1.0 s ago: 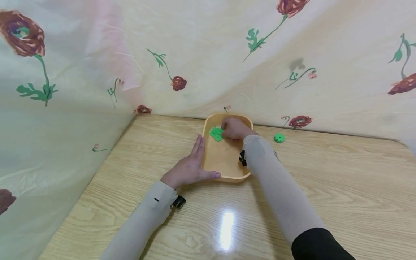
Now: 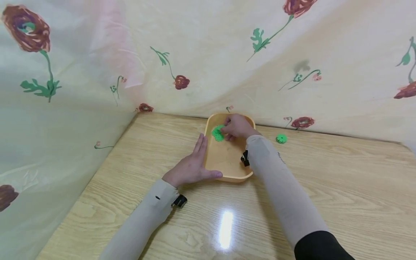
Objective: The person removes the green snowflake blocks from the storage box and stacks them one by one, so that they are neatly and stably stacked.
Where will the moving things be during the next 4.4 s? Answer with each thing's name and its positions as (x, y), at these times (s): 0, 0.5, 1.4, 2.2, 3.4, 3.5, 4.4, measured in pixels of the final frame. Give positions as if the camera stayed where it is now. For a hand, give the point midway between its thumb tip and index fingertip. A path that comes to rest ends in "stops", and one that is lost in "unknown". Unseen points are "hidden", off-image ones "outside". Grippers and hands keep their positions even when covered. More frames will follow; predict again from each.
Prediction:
green snowflake block: (220, 129) (218, 126) (211, 124) (218, 111) (278, 118) (283, 121) (283, 136)
right hand: (229, 130) (226, 126) (220, 127) (226, 113) (286, 119) (291, 121) (293, 137)

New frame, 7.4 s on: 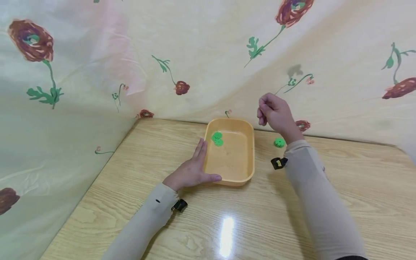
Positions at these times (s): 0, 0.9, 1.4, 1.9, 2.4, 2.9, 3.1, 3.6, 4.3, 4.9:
green snowflake block: (218, 135) (218, 135) (218, 135) (217, 135) (218, 135) (217, 133) (217, 133) (217, 129) (220, 115) (228, 110)
right hand: (267, 105) (226, 122) (227, 134) (227, 137) (228, 137) (224, 135) (224, 135) (224, 131) (226, 113) (235, 108)

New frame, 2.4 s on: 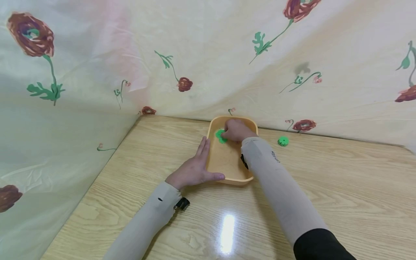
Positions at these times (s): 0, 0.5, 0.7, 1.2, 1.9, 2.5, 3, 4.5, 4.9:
green snowflake block: (220, 134) (219, 132) (219, 131) (219, 128) (223, 113) (231, 108) (249, 118) (276, 127) (290, 134)
right hand: (231, 137) (227, 135) (226, 134) (227, 130) (229, 111) (238, 107) (257, 117) (285, 128) (299, 136)

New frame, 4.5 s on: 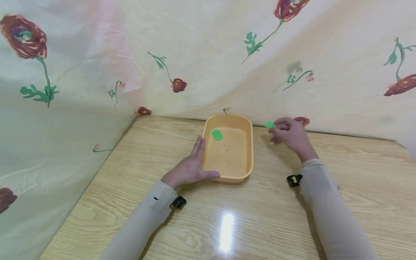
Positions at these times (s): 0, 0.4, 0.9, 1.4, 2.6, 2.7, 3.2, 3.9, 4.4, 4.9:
green snowflake block: (270, 125) (284, 132) (280, 136) stops
right hand: (279, 126) (293, 133) (289, 138) (288, 137) (288, 139) (287, 138) (288, 135) (282, 117) (255, 107) (226, 112)

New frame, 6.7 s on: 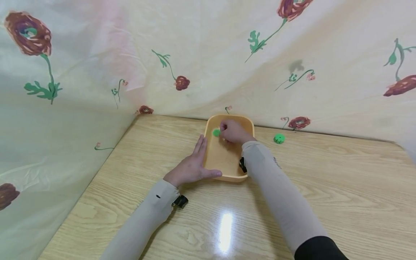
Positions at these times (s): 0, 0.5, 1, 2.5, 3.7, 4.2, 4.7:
green snowflake block: (221, 135) (220, 121) (223, 105) (273, 121) (288, 129) (282, 134) (280, 134)
right hand: (228, 134) (227, 118) (229, 104) (280, 122) (298, 129) (292, 132) (290, 132)

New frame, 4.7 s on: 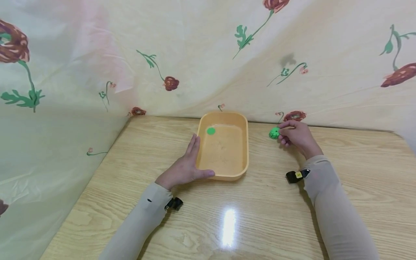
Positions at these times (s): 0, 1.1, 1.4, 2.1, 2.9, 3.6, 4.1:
right hand: (286, 129) (284, 129) (284, 130) (286, 127) (280, 108) (238, 102) (221, 114)

